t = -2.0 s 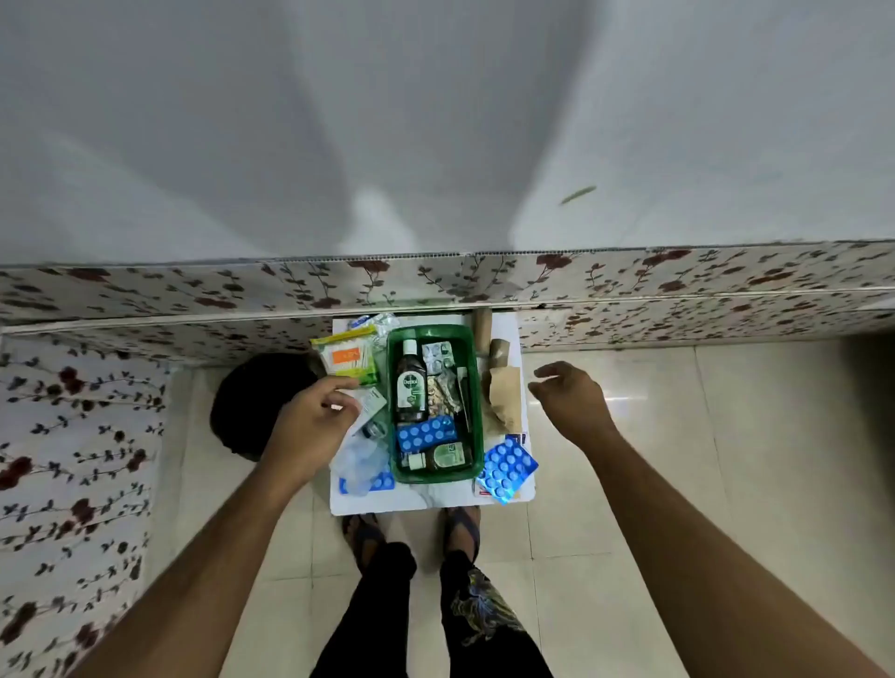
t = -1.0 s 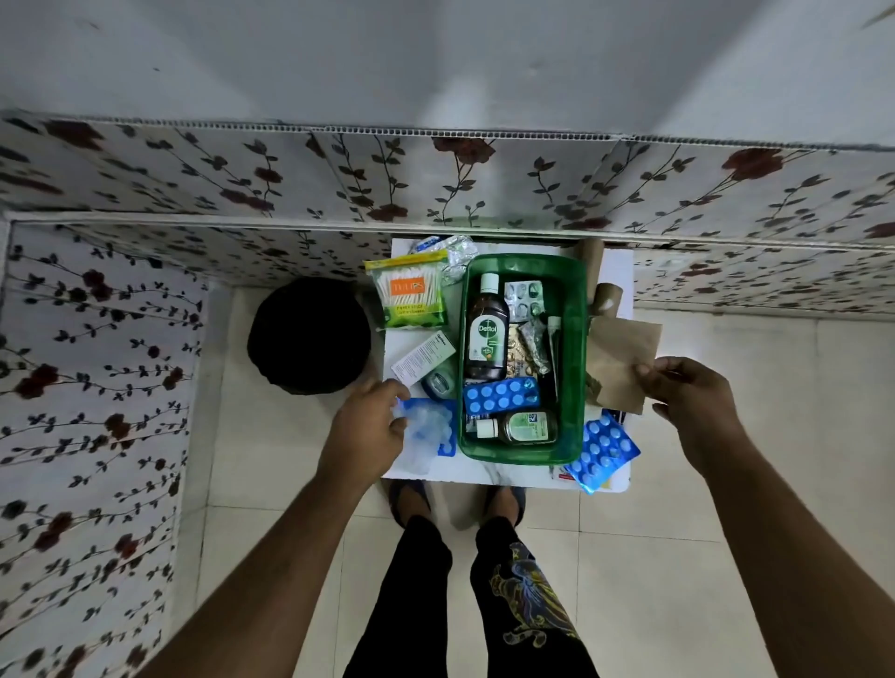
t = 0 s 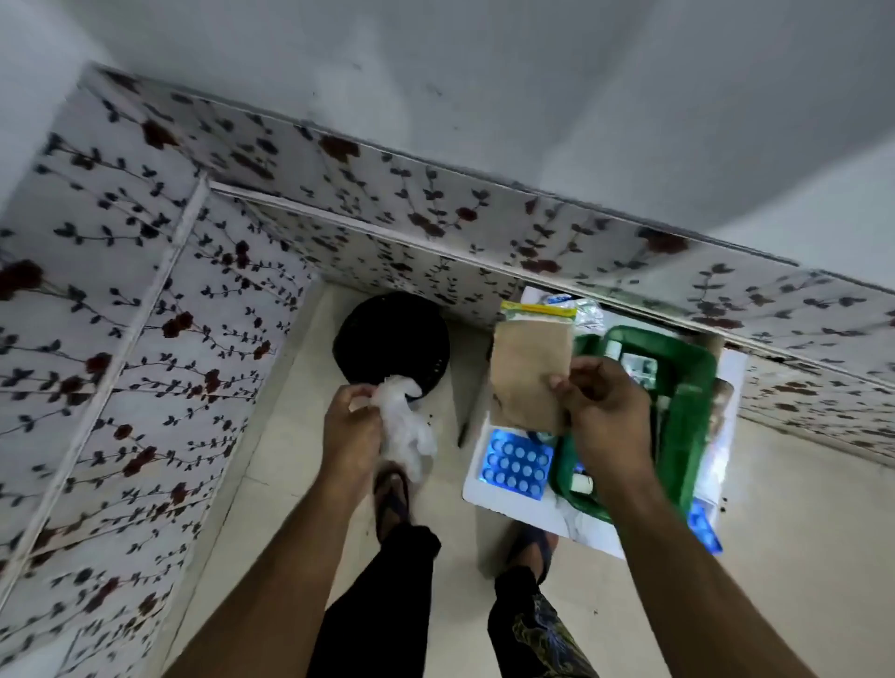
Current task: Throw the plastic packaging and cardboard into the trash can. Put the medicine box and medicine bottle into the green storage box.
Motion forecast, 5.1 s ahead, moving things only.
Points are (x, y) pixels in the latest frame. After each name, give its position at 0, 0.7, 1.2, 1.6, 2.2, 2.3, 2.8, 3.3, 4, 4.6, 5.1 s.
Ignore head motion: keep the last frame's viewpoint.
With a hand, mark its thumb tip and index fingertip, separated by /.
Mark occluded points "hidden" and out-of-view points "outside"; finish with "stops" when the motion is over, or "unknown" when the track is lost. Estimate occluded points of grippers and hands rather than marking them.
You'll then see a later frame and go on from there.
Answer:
crumpled clear plastic wrapper: (404, 424) (380, 342) hidden hidden hidden hidden hidden hidden hidden hidden hidden
brown cardboard piece: (530, 373) (413, 345) (392, 344) stops
white and green medicine box: (528, 398) (528, 398) (528, 398) (528, 398) (525, 397) (523, 399) (521, 394) (649, 374) (665, 383) stops
brown paper tube with white marks: (719, 401) (719, 401) (719, 401) (719, 401) (719, 401) (719, 401) (710, 401) (724, 405) (731, 398) (640, 363) (636, 377)
cotton swab packet: (538, 312) (538, 312) (538, 312) (538, 312) (538, 312) (538, 312) (538, 312) (538, 312) (538, 312) (538, 312) (533, 335)
left hand: (376, 416)/(381, 399) (374, 337)/(372, 343) (352, 338)/(358, 338) (363, 351)/(371, 348) (529, 431)/(518, 387) (522, 428)/(517, 390) (526, 425)/(523, 401) (674, 400)/(645, 392) (687, 388)/(661, 399) (539, 353)/(559, 354) (525, 338)/(501, 331)
right hand: (552, 377)/(560, 370) (409, 347)/(414, 344) (399, 343)/(412, 338) (405, 344)/(414, 331) (725, 421)/(722, 407) (735, 435)/(731, 422) (722, 397)/(716, 416) (737, 398)/(717, 427) (755, 390)/(739, 401) (638, 372)/(650, 381) (739, 400)/(729, 402)

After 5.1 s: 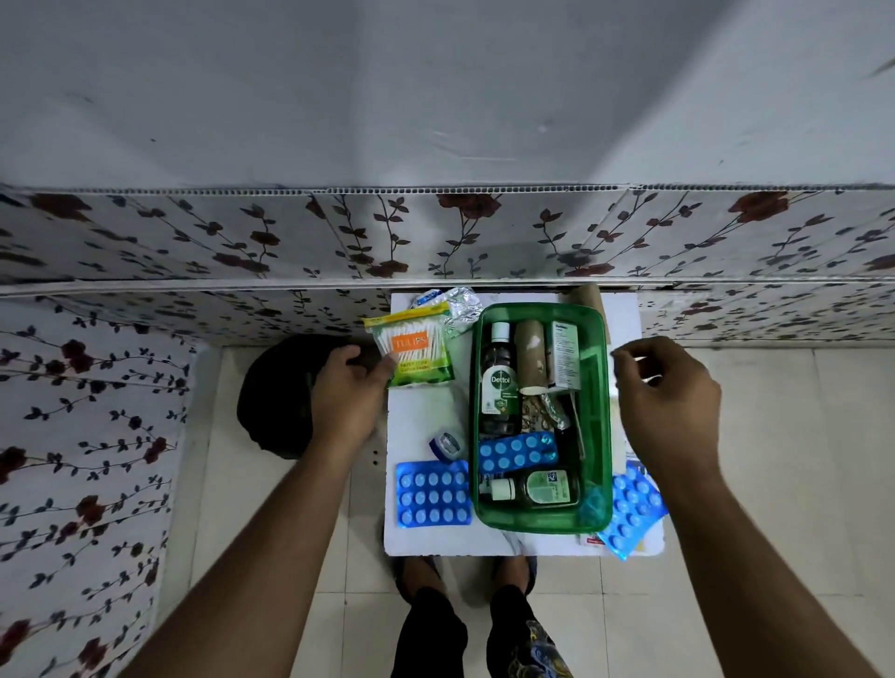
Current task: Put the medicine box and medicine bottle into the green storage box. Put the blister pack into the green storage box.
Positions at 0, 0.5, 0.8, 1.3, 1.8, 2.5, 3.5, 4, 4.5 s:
cotton swab packet: (413, 345) (392, 357) (396, 356) (565, 458) (569, 474) (552, 486) stops
white ointment tube: (635, 407) (635, 407) (633, 407) (667, 400) (671, 400) (499, 465) stops
small blue-capped medicine jar: (446, 446) (446, 446) (446, 446) (446, 446) (446, 446) (446, 446) (432, 441) (539, 401) (541, 405)
blue blister pack: (631, 510) (631, 510) (631, 510) (631, 510) (631, 510) (631, 510) (622, 507) (637, 506) (659, 442)
left hand: (399, 354)/(376, 353) (395, 359)/(374, 362) (397, 365)/(381, 342) (543, 454)/(528, 398) (530, 452)/(528, 411) (405, 416)/(419, 407) (441, 457)/(439, 414) (549, 422)/(545, 391) (535, 396)/(548, 380)
right hand: (628, 352)/(621, 357) (674, 391)/(667, 383) (628, 399)/(654, 398) (657, 389)/(669, 386) (658, 388)/(670, 381) (485, 456)/(500, 445) (643, 498)/(650, 479) (668, 501)/(676, 497) (696, 444)/(704, 433)

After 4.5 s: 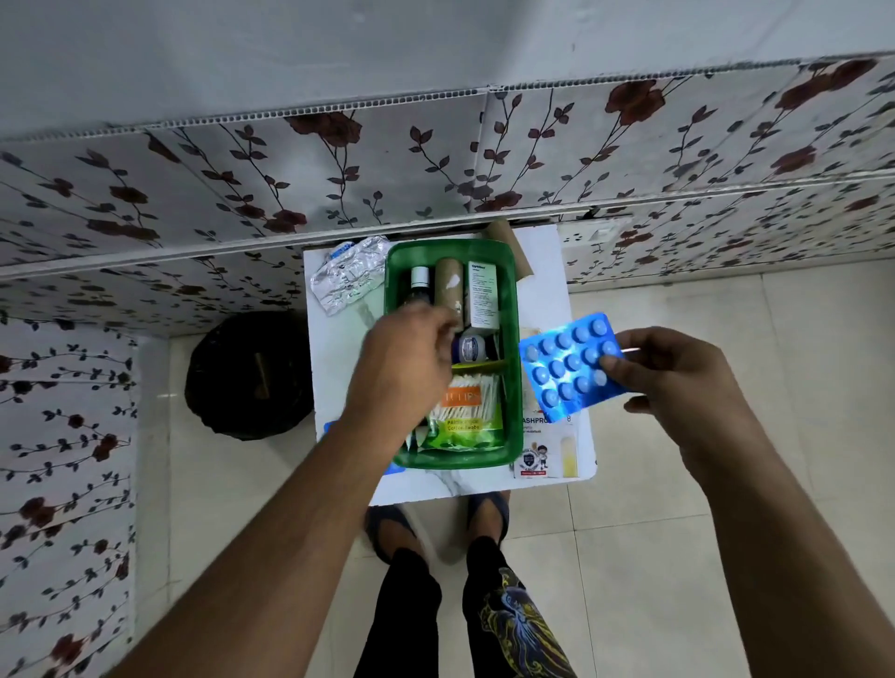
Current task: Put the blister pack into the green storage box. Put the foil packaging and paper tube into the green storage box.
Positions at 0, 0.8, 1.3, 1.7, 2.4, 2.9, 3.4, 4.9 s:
blue blister pack: (573, 366) (469, 414) (470, 412) (470, 412) hidden hidden hidden hidden
blue blister pack: (350, 450) (350, 450) (350, 454) (296, 417) (472, 402) (445, 396) stops
white gauze roll: (536, 369) (536, 369) (536, 369) (536, 369) (556, 356) (423, 306) (402, 298) (402, 298)
silver foil pack: (350, 274) (350, 274) (350, 274) (350, 274) (350, 274) (350, 274) (350, 274) (375, 309)
plain brown paper tube: (510, 246) (510, 246) (510, 246) (510, 246) (510, 246) (510, 246) (510, 246) (524, 273)
left hand: (442, 333)/(455, 316) (318, 402)/(335, 382) (353, 451)/(340, 428) (297, 414)/(290, 401) (447, 397)/(441, 365) (332, 333)/(346, 320) (326, 341)/(334, 333) (362, 342)/(348, 333)
right hand: (599, 360)/(606, 348) (497, 391)/(485, 376) (572, 371)/(555, 359) (548, 393)/(565, 377) (555, 359)/(570, 357) (433, 311)/(446, 298) (434, 297)/(435, 286) (520, 280)/(530, 266)

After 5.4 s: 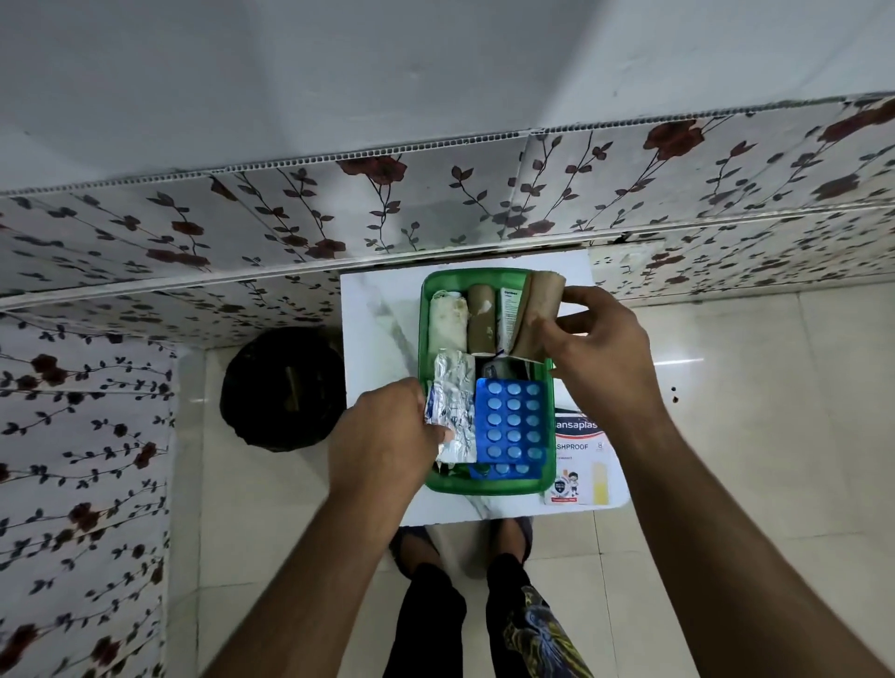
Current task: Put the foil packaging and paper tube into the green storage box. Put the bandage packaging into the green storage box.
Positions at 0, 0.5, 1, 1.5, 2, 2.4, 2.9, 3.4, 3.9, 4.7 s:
silver foil pack: (452, 405) (444, 400) (518, 417) stops
plain brown paper tube: (537, 316) (546, 324) (553, 328) (437, 427) (451, 443) stops
Hansaplast bandage packet: (580, 457) (580, 457) (580, 457) (580, 457) (580, 457) (580, 457) (580, 457) (607, 466) (692, 358) (354, 312)
Hansaplast bandage packet: hidden hidden hidden hidden hidden hidden hidden (563, 462) (563, 462) (494, 364)
left hand: (453, 425)/(415, 425) (417, 393)/(413, 384) (485, 406)/(474, 388) (355, 368)/(366, 365) (391, 361)/(400, 361) (426, 350)/(444, 354) (395, 331)/(409, 329) (509, 337)/(523, 319) (559, 329)/(568, 315) (337, 309)/(334, 292)
right hand: (541, 315)/(551, 291) (548, 326)/(564, 298) (556, 329)/(573, 290) (442, 414)/(447, 404) (493, 374)/(489, 350) (542, 363)/(524, 349) (592, 407)/(607, 389) (601, 438)/(616, 423) (623, 392)/(642, 386) (516, 315)/(525, 304)

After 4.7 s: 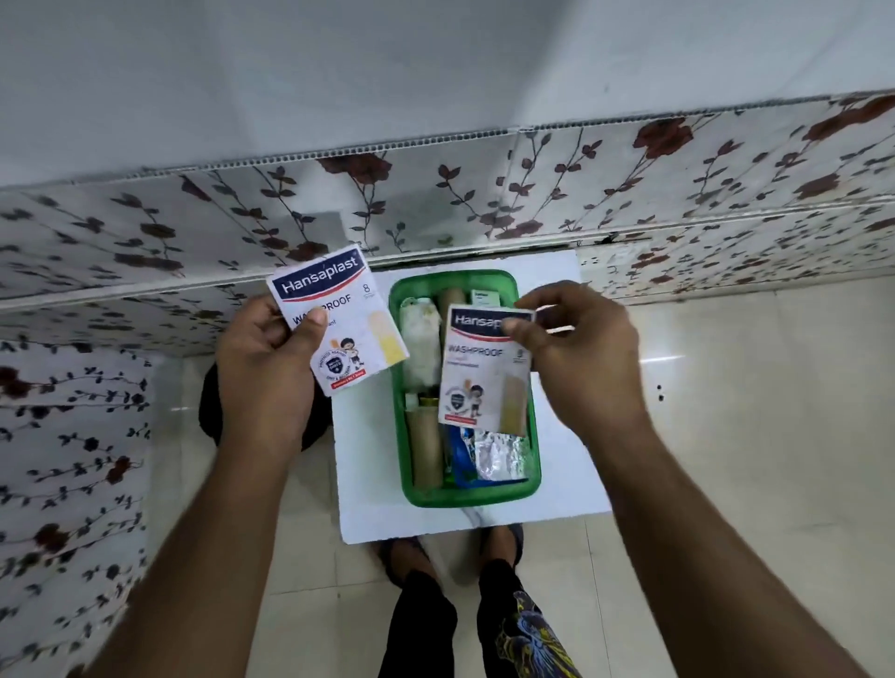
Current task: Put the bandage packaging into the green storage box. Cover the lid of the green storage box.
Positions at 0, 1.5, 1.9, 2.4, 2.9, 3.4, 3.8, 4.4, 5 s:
Hansaplast bandage packet: (336, 319) (459, 324) (459, 324) (459, 324) (459, 324) hidden hidden hidden hidden
Hansaplast bandage packet: (485, 369) (418, 321) (418, 321) (418, 321) hidden hidden hidden hidden hidden
green storage box: (464, 389) (463, 386) (492, 366) (534, 403) (475, 388) (475, 388) hidden hidden hidden
green lid with yellow label: hidden hidden (409, 391) (350, 407) (414, 391) (445, 381) (467, 389) stops
left hand: (318, 314)/(315, 296) (356, 318)/(360, 301) (406, 390)/(399, 388) (323, 397)/(304, 411) (442, 396)/(407, 390) (531, 401)/(482, 377) (422, 350)/(417, 331) (413, 313)/(410, 307) (422, 266)/(438, 289)
right hand: (506, 316)/(514, 305) (513, 376)/(521, 375) (560, 360)/(567, 372) (596, 396)/(595, 409) (556, 358)/(540, 353) (495, 322)/(498, 335) (524, 323)/(537, 300) (535, 317)/(515, 308) (530, 278)/(504, 284)

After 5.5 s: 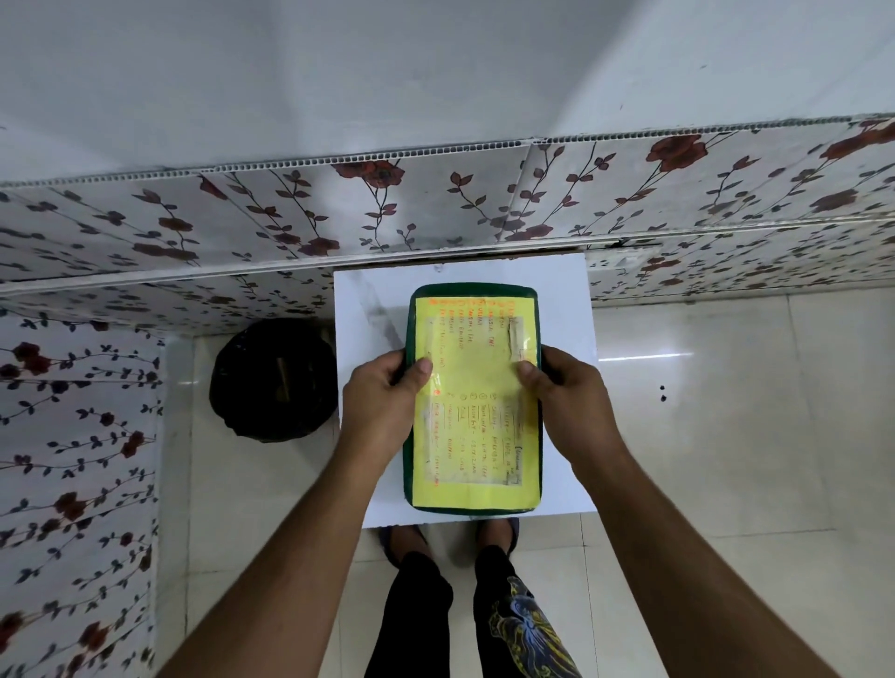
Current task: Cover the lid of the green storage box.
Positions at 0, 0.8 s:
left hand: (425, 359)/(433, 354) (439, 464)/(426, 413)
right hand: (527, 360)/(515, 345) (500, 456)/(516, 401)

